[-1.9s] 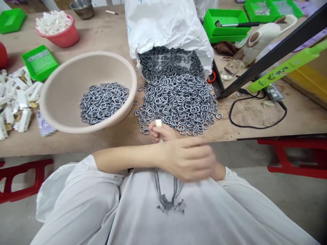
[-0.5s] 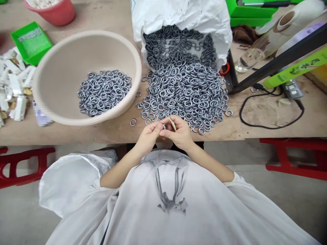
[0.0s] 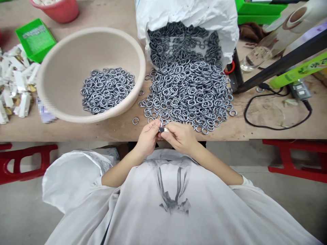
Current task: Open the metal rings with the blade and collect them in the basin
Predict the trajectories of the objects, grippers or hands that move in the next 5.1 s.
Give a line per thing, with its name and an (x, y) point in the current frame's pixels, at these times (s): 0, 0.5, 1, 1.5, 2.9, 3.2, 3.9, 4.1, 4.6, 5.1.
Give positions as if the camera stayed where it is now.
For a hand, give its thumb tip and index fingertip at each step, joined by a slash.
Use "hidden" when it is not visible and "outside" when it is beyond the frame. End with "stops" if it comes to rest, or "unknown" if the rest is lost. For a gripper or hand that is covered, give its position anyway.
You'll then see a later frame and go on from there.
small white-handled blade: (165, 129) (165, 118) (142, 121) (162, 122) (147, 113) (152, 111) (153, 128) (153, 128) (158, 115) (151, 122)
handful of metal rings: (160, 125) (140, 130) (118, 141) (151, 136) (133, 133) (132, 126) (149, 128) (148, 129) (148, 132) (135, 135)
metal ring: (135, 120) (135, 120) (144, 123) (155, 126) hidden hidden hidden hidden hidden hidden
left hand: (163, 120)/(159, 129) (141, 126)/(143, 131) (123, 127)/(125, 132) (153, 122)/(154, 132) (137, 123)/(138, 124) (140, 120)/(140, 119) (151, 118)/(148, 129) (151, 120)/(149, 130) (151, 125)/(148, 137) (137, 129)/(140, 134)
right hand: (161, 133)/(168, 138) (158, 119)/(164, 125) (137, 123)/(140, 126) (150, 126)/(152, 125) (150, 114)/(151, 112) (147, 115)/(149, 117) (150, 130)/(157, 133) (148, 131)/(158, 134) (155, 117)/(162, 126) (150, 122)/(153, 122)

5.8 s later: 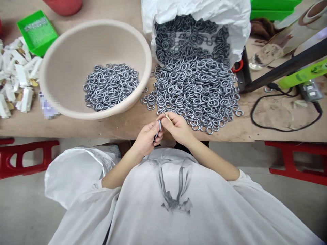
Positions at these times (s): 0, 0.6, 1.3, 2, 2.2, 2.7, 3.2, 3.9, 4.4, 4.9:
small white-handled blade: (168, 118) (162, 128) (160, 109) (169, 121) (169, 121) (163, 130) (154, 104) (161, 104) (168, 111) (167, 118)
handful of metal rings: (157, 131) (155, 132) (140, 133) (157, 131) (158, 130) (156, 133) (146, 135) (143, 131) (145, 127) (148, 124)
left hand: (164, 123)/(160, 131) (160, 121)/(155, 130) (144, 125)/(146, 124) (163, 121)/(159, 129) (161, 122)/(158, 132) (160, 126)/(156, 133) (151, 128)/(154, 129) (148, 121)/(149, 122) unknown
right hand: (158, 120)/(158, 124) (158, 132)/(167, 136) (160, 111)/(161, 111) (161, 122)/(158, 122) (161, 123)/(163, 126) (158, 132)/(167, 136) (149, 109)/(152, 98) (162, 104)/(158, 101) (157, 111)/(164, 121) (158, 123)/(157, 115)

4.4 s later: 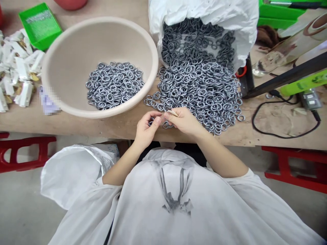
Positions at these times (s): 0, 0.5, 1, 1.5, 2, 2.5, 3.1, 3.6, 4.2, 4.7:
small white-handled blade: (173, 113) (171, 120) (171, 122) (173, 111) (154, 105) (164, 120) (164, 128) (165, 113) (162, 117) (164, 127)
handful of metal rings: (148, 128) (151, 125) (158, 130) (160, 138) (146, 133) (153, 130) (155, 133) (156, 138) (148, 132) (153, 135)
right hand: (162, 112)/(167, 123) (162, 125)/(161, 117) (164, 124)/(166, 126) (166, 116)/(168, 122) (154, 106)/(156, 105) (154, 124)/(157, 124) (159, 130)/(165, 134) (158, 115)/(163, 118) (152, 118)/(155, 122) (158, 129)/(164, 130)

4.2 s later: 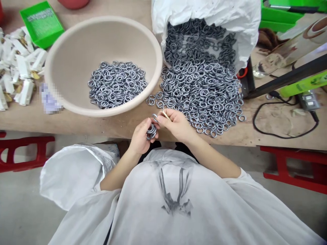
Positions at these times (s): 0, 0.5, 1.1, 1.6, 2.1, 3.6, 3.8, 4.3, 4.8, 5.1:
small white-handled blade: (166, 116) (167, 126) (172, 109) (158, 104) (169, 116) (165, 131) (163, 127) (156, 108) (173, 116) (181, 116)
handful of metal rings: (151, 131) (156, 134) (156, 140) (146, 134) (154, 130) (158, 137) (156, 135) (145, 135) (159, 131) (165, 130)
left hand: (152, 119)/(156, 124) (161, 122)/(159, 131) (162, 126)/(158, 137) (151, 125)/(151, 127) (157, 121)/(158, 126) (163, 124)/(159, 130) (163, 124)/(158, 131) (150, 125)/(151, 122) (164, 120)/(161, 125) (172, 118)/(167, 125)
right hand: (156, 117)/(158, 121) (162, 128)/(167, 130) (164, 111)/(169, 119) (161, 104)/(161, 103) (159, 119)/(161, 123) (158, 134)/(168, 136) (160, 127)/(169, 134) (159, 107)/(157, 106) (165, 116)/(166, 122) (173, 116)/(170, 118)

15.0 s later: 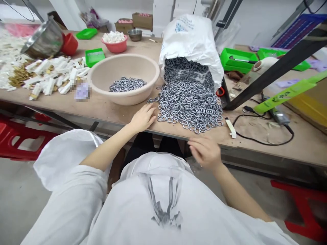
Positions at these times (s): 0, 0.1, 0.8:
small bunch of metal rings: (152, 101) (152, 102) (150, 107)
left hand: (155, 116)/(155, 108) (158, 110)/(156, 101) (152, 110)/(153, 105)
right hand: (193, 146)/(188, 143) (213, 133)/(209, 130) (231, 129)/(229, 122)

